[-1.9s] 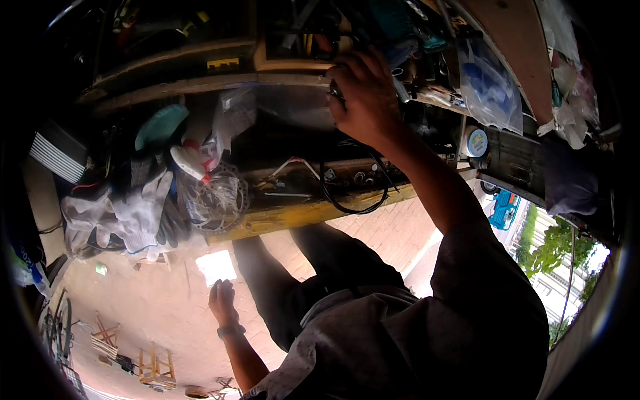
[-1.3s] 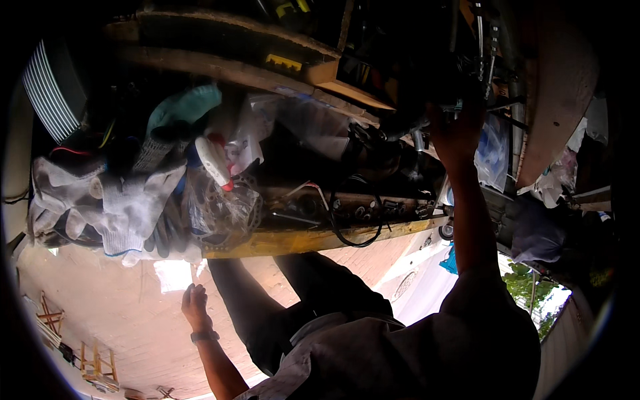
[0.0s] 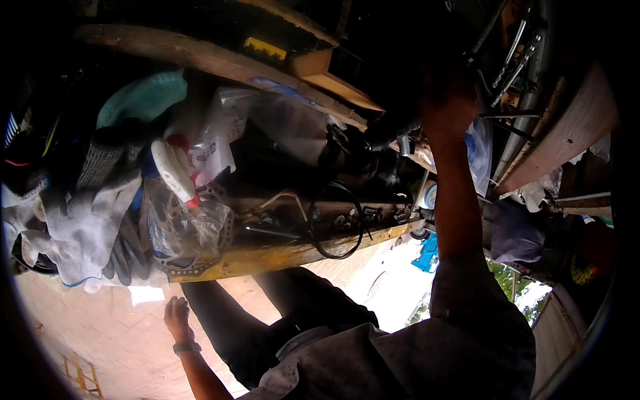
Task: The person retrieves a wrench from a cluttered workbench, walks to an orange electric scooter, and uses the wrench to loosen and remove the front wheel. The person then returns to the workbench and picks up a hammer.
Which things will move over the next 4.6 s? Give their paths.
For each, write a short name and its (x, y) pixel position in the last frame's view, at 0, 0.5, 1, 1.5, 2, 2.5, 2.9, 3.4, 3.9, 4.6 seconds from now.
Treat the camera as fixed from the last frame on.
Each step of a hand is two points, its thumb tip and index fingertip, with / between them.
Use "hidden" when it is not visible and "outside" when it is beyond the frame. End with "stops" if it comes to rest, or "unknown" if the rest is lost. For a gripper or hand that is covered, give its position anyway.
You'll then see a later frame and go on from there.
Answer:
wooden-handled claw hammer: hidden hidden hidden hidden hidden hidden (445, 105) (439, 101) (467, 135) (428, 183)
teal and black power tool: (435, 70) (441, 97) (435, 89) (427, 91) (421, 76) stops
left hand: (174, 300)/(176, 295) (155, 301)/(156, 297) (155, 295)/(155, 293) (170, 300)/(174, 306) (161, 305)/(160, 303) (164, 300)/(162, 297) (174, 307)/(172, 304) (175, 315)/(171, 310) (183, 319)/(179, 313) (256, 306)/(246, 292)
right hand: (421, 67)/(442, 46) (442, 115)/(468, 109) (432, 106)/(464, 100) (421, 110)/(456, 109) (418, 113)/(456, 107) (414, 121)/(457, 113) (438, 127)/(451, 112) (433, 112)/(431, 101) (460, 156)/(459, 138) (428, 250)/(437, 225)

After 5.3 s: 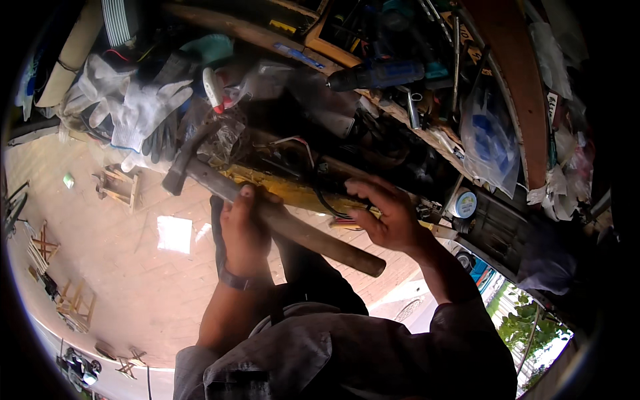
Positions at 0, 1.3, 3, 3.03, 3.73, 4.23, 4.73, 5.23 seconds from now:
wooden-handled claw hammer: (255, 208) (197, 266) (206, 265) (206, 264) (195, 256) (177, 254) (162, 252) (159, 251)
blue cordless drill: (382, 75) (400, 87) stops
flat metal file: hidden hidden (349, 28) (349, 27) (353, 25) outside hidden hidden
left hand: (246, 189)/(258, 190) (168, 243)/(175, 243) (180, 237)/(186, 239) (180, 236)/(186, 238) (170, 231)/(176, 234) (151, 228)/(161, 233) (140, 230)/(147, 232) (137, 229)/(144, 230)
right hand: (353, 210)/(351, 180) (389, 63)/(390, 49) (367, 37)/(357, 21) (366, 36)/(357, 19) (373, 37)/(366, 12) outside outside outside

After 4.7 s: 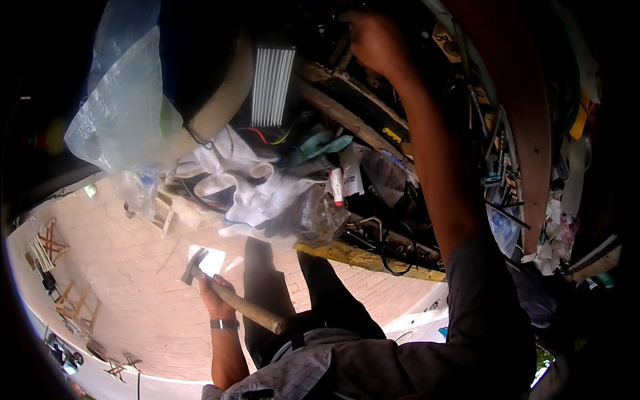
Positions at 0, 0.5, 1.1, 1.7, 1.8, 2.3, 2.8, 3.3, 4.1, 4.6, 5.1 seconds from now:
wooden-handled claw hammer: (227, 295) (224, 294) (226, 293) (226, 293) (224, 292) (224, 296) (250, 335) (275, 394) outside outside outside
thin metal punch: hidden hidden hidden hidden hidden (365, 63) (349, 271) (283, 382) outside outside outside
left hand: (202, 273)/(209, 275) (199, 272)/(206, 274) (204, 271)/(211, 273) (204, 272)/(210, 274) (202, 271)/(208, 273) (200, 271)/(206, 273) (216, 328)/(221, 320) (299, 395)/(272, 381) outside outside outside/(288, 399)
right hand: (352, 32)/(341, 16) (355, 32)/(345, 24) (355, 36)/(345, 28) (364, 34)/(355, 26) (369, 42)/(359, 29) (375, 67)/(368, 58) (343, 279)/(344, 275) (285, 381)/(280, 380) outside outside outside

